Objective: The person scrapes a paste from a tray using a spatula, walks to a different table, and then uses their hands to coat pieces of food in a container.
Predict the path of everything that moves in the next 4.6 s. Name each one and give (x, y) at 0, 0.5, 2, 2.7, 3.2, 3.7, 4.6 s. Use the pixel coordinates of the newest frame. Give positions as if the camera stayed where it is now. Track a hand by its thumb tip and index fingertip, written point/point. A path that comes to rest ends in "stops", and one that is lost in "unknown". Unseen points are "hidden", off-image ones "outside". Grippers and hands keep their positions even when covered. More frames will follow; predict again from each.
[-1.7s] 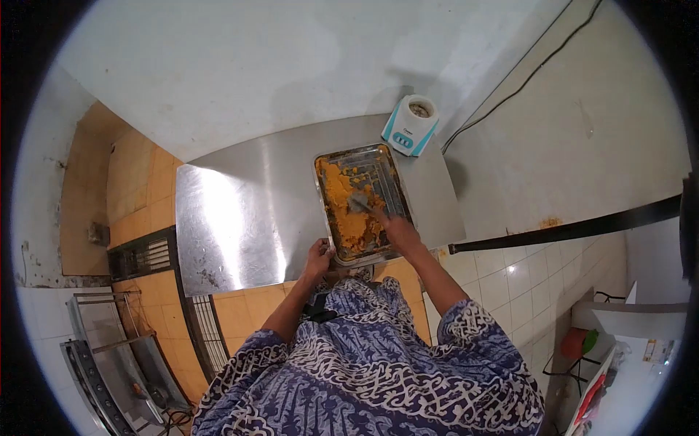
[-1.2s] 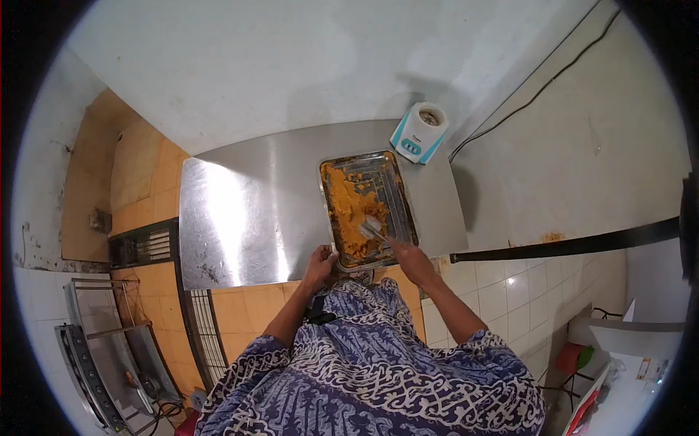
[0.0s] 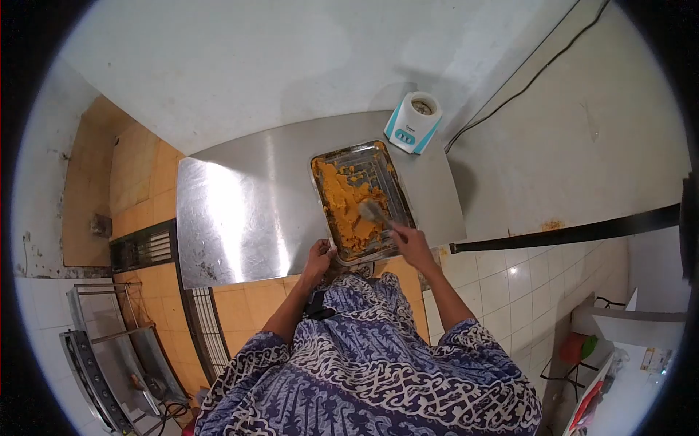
metal spatula: (377, 215) (368, 204) (342, 206) (357, 211) (368, 196) (388, 223) (399, 220)
right hand: (394, 237)/(392, 224) (388, 228)/(382, 211) (363, 224)/(364, 208) (377, 237)/(371, 220) (381, 211)/(382, 206) (405, 245)/(404, 233) (417, 237)/(416, 229)

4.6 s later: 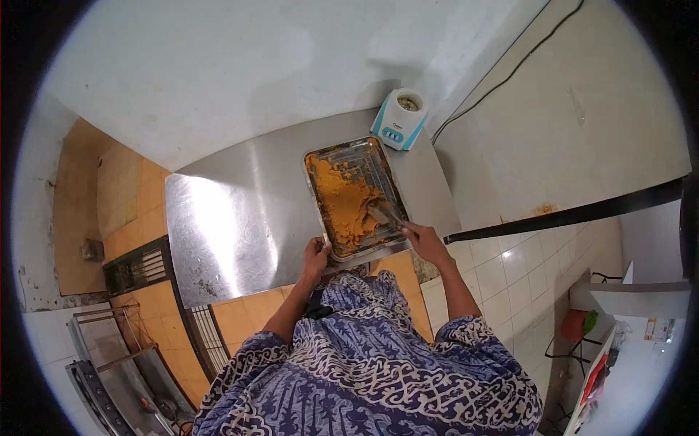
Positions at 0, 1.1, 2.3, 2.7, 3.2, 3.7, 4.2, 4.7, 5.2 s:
metal spatula: (387, 216) (400, 223) (360, 245) (377, 209) (369, 231) (360, 213) (373, 200) (375, 205) (377, 206)
left hand: (328, 242)/(328, 242) (330, 246)/(328, 243) (331, 251)/(327, 243) (326, 245)/(323, 243) (321, 236)/(317, 239) stops
right hand: (406, 231)/(405, 223) (410, 237)/(413, 231) (368, 250)/(364, 256) (384, 228)/(385, 216) (390, 247)/(382, 231) (381, 242)/(376, 223) (384, 220)/(385, 208) (391, 223)/(391, 214) (392, 220)/(391, 214)

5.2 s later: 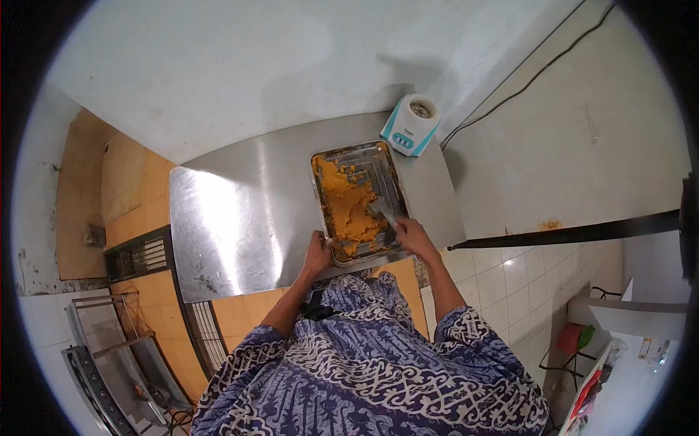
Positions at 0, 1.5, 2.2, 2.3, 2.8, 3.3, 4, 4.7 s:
metal spatula: (383, 210) (373, 210) (377, 180) (377, 181) (364, 189) (357, 196) (354, 201) (358, 207)
right hand: (397, 225)/(396, 219) (391, 228)/(389, 218) (387, 190)/(386, 182) (392, 194)/(389, 189) (374, 207)/(374, 200) (368, 215)/(366, 208) (369, 219)/(365, 212) (374, 226)/(372, 220)

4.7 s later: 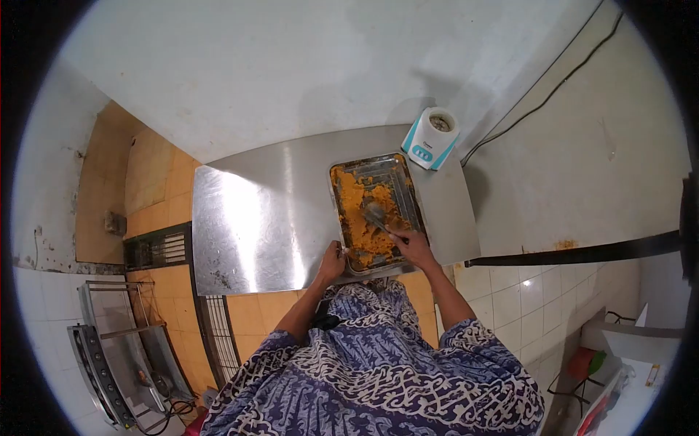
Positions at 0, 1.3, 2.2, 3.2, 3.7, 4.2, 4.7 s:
metal spatula: (376, 218) (368, 199) (362, 187) (372, 182) (371, 194) (365, 215) (358, 211)
right hand: (389, 237)/(389, 231) (377, 216)/(378, 205) (368, 207)/(369, 198) (380, 196)/(379, 192) (380, 216)/(382, 207) (374, 239)/(373, 229) (368, 231)/(366, 222)

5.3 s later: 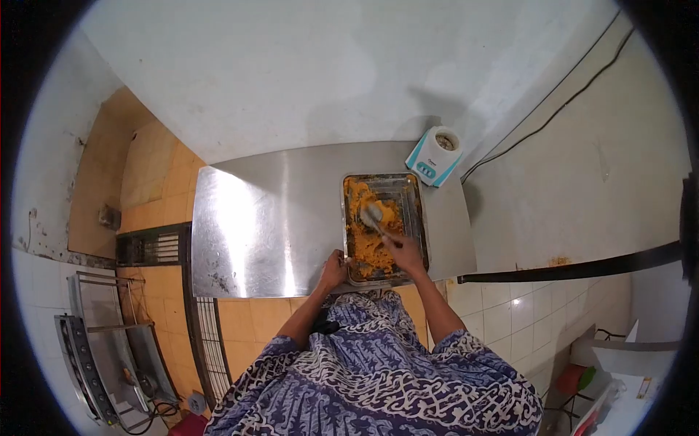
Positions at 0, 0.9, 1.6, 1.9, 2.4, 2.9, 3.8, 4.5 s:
metal spatula: (372, 220) (372, 259) (381, 260) (376, 277) (377, 230) (409, 218) (403, 222) (399, 227)
right hand: (385, 238)/(386, 229) (391, 272)/(389, 266) (403, 274)/(398, 266) (398, 286)/(394, 279) (395, 244)/(395, 239) (421, 232)/(416, 232) (420, 242)/(418, 232) (416, 254)/(416, 239)

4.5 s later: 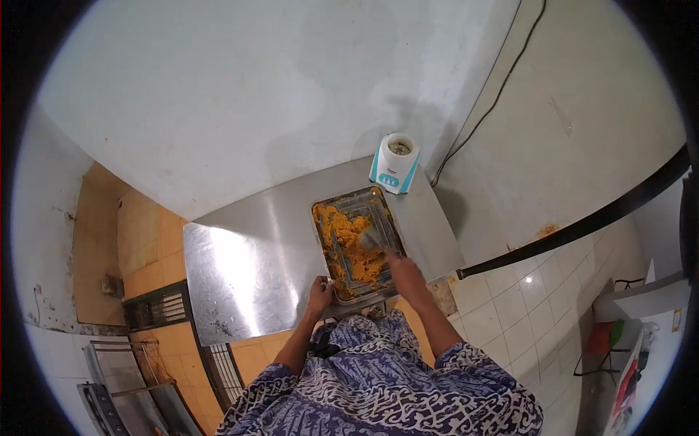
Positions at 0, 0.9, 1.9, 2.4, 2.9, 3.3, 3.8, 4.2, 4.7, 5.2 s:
metal tray of orange paste: (359, 245) (359, 243) (343, 240) (344, 241) (344, 241) (344, 241) hidden hidden hidden hidden
metal spatula: (375, 241) (370, 250) (349, 246) (354, 250) (354, 250) (354, 250) hidden hidden hidden hidden
left hand: (333, 281)/(328, 283) (336, 284)/(328, 278) (321, 281)/(311, 270) (368, 295)/(371, 269) (472, 318)/(479, 309) (513, 324)/(510, 321) (558, 303)/(556, 303) (596, 313)/(594, 314) (631, 350)/(629, 345) (649, 328)/(643, 332)
right hand: (396, 263)/(392, 249) (393, 274)/(388, 253) (370, 272)/(365, 252) (401, 276)/(410, 258) (497, 323)/(505, 312) (535, 338)/(542, 330) (576, 341)/(579, 339) (604, 345)/(603, 344) (627, 348)/(623, 342) (650, 331)/(647, 330)

